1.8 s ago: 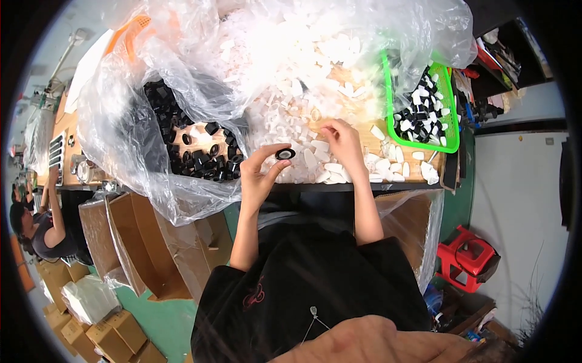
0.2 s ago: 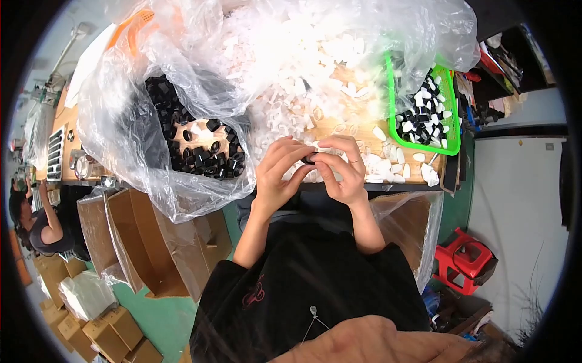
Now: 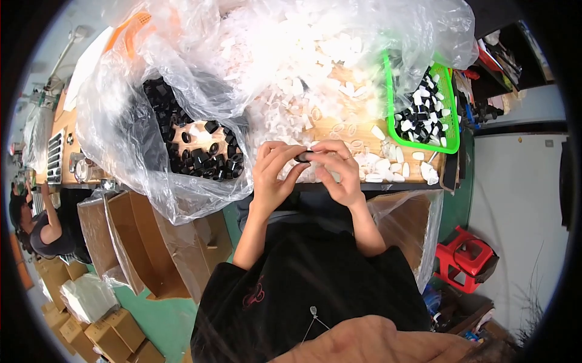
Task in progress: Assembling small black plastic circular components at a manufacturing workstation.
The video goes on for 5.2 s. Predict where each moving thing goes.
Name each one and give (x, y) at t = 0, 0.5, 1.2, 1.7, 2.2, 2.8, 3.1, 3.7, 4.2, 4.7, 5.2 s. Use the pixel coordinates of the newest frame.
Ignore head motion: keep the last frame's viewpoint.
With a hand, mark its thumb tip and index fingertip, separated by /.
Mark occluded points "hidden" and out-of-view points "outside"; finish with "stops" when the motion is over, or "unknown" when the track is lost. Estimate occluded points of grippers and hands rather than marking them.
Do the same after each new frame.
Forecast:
black oval plastic shell: (304, 157) (302, 149) (295, 145) (300, 148) (301, 155) hidden hidden hidden hidden hidden hidden
black oval plastic shell: hidden hidden hidden hidden hidden hidden (242, 139) hidden hidden hidden (292, 146)
left hand: (306, 164)/(304, 148) (303, 159)/(301, 144) (297, 153)/(294, 140) (301, 152)/(300, 142) (300, 154)/(300, 148) (229, 154)/(225, 146) (241, 146)/(239, 133) (246, 354)/(253, 350) (245, 356)/(246, 348) (250, 292)/(259, 293) (285, 151)/(287, 138)
right hand: (320, 163)/(316, 157) (351, 131)/(352, 123) (320, 134)/(318, 128) (305, 153)/(304, 143) (305, 154)/(305, 149) (409, 130)/(411, 123) (362, 140)/(361, 138) (363, 134)/(365, 124) (355, 112)/(361, 105) (331, 131)/(325, 123) (331, 131)/(332, 127)

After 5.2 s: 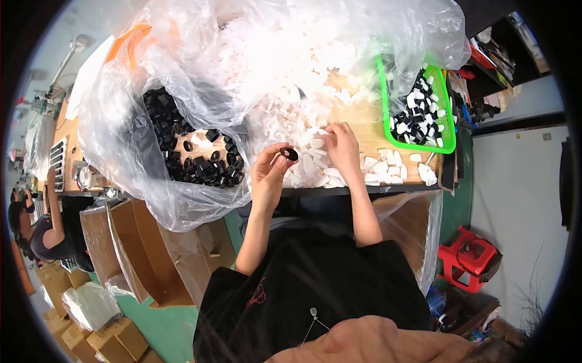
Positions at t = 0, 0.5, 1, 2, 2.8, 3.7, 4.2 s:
black oval plastic shell: (289, 153) (299, 152) (300, 153) (307, 150) (314, 146) (290, 150) (294, 146)
white plastic insert: hidden (308, 154) (311, 157) (299, 155) (304, 152) (291, 149) (295, 146)
left hand: (282, 158)/(284, 145) (295, 157)/(298, 143) (293, 153)/(294, 141) (291, 155)/(291, 158) (299, 152)/(300, 157) (291, 158)/(287, 144) (295, 156)/(290, 143)
right hand: (327, 137)/(328, 133) (309, 157)/(308, 143) (300, 160)/(309, 144) (310, 160)/(314, 153) (316, 152)/(316, 148) (315, 118)/(313, 115) (315, 114)/(315, 103)

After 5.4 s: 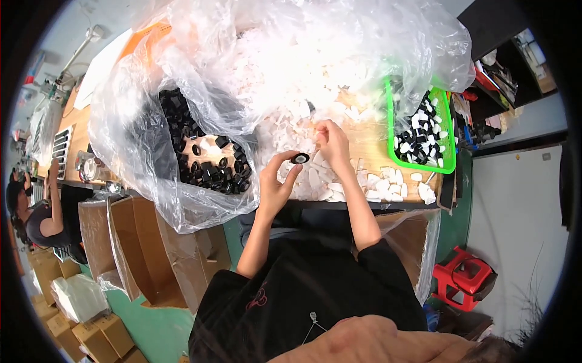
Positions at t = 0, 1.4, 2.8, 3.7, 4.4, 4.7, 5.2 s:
black oval plastic shell: hidden hidden hidden (236, 148) (307, 161) (304, 161) (308, 165)
white plastic insert: hidden hidden hidden (338, 148) (326, 160) (316, 164) (316, 170)
right hand: (321, 135)/(320, 129) (336, 144)/(334, 141) (301, 166)/(303, 159) (356, 150)/(350, 143) (326, 165)/(332, 154) (314, 170)/(325, 164) (308, 176)/(321, 169)

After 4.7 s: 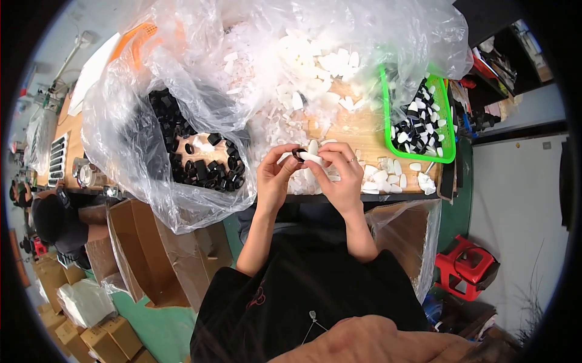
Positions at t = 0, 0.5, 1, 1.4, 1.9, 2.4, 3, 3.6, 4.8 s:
black oval plastic shell: (298, 154) (302, 159) (305, 159) (309, 160) (311, 160) (315, 157) (317, 155) (298, 155) (281, 151)
white plastic insert: (310, 157) (310, 163) (311, 163) (317, 162) (317, 160) (304, 163) (306, 160) (298, 155) (281, 151)
left hand: (294, 159)/(295, 146) (293, 160)/(299, 148) (297, 161)/(303, 150) (297, 161)/(299, 150) (301, 165)/(299, 164) (296, 164)/(295, 165) (304, 165)/(305, 166) (298, 164)/(295, 148) (283, 161)/(278, 146)
right hand: (309, 163)/(320, 157) (302, 171)/(315, 163) (306, 171)/(319, 165) (303, 171)/(317, 158) (309, 171)/(319, 161) (313, 167)/(318, 160) (317, 165)/(317, 159) (308, 121)/(307, 120) (332, 133)/(329, 129)

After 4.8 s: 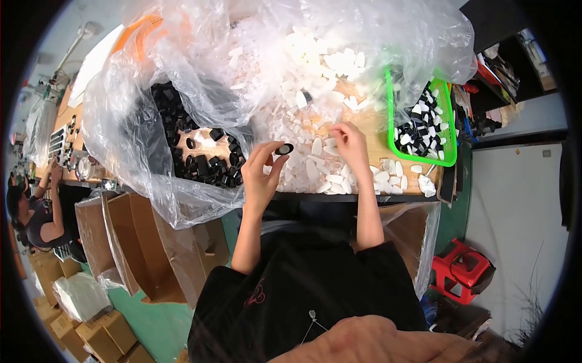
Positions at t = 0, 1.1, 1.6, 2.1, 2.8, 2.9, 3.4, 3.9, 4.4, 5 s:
black oval plastic shell: (285, 149) (297, 149) (279, 142) (286, 147) (302, 151) (301, 152) (300, 157) (352, 137) hidden hidden
white plastic insert: (285, 149) (297, 149) (279, 142) (286, 147) hidden hidden hidden hidden hidden hidden
left hand: (286, 158)/(283, 143) (295, 155)/(294, 143) (272, 144)/(278, 137) (278, 148)/(284, 140) (295, 151)/(302, 144) (297, 152)/(303, 144) (294, 158)/(296, 156) (250, 146)/(248, 135) (226, 156)/(222, 154) (248, 145)/(253, 143)
right hand: (336, 132)/(333, 128) (330, 137)/(331, 127) (329, 141)/(326, 137) (319, 146)/(320, 141) (311, 155)/(315, 150) (308, 155)/(311, 151) (303, 158)/(301, 151) (360, 148)/(361, 139) (404, 130)/(409, 121) (352, 101)/(353, 93)

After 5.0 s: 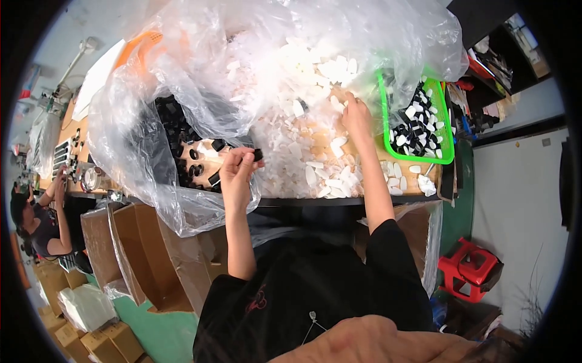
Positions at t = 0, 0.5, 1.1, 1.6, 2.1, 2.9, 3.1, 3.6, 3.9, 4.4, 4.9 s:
black oval plastic shell: (257, 154) (298, 154) (303, 174) (303, 182) (304, 185) (280, 191) (287, 190) (302, 183) (290, 173) (294, 152) (302, 159)
white plastic insert: hidden (317, 146) (310, 173) (308, 178) (306, 185) (280, 191) (287, 190) (290, 177) (291, 172) (294, 152) (304, 159)
left hand: (246, 153)/(251, 152) (300, 161)/(294, 147) (305, 181)/(303, 162) (295, 181)/(291, 159) (301, 184)/(302, 178) (270, 186)/(267, 185) (271, 187)/(274, 184) (301, 192)/(301, 176) (292, 181)/(291, 165) (295, 161)/(290, 145) (304, 168)/(300, 152)
right hand: (346, 106)/(347, 98) (325, 146)/(333, 141) (311, 174)/(321, 176) (303, 189)/(317, 182) (305, 192)/(318, 187) (279, 201)/(289, 195) (287, 200)/(296, 194) (307, 191)/(307, 186) (315, 154)/(312, 148) (314, 139)/(315, 132) (312, 161)/(316, 159)

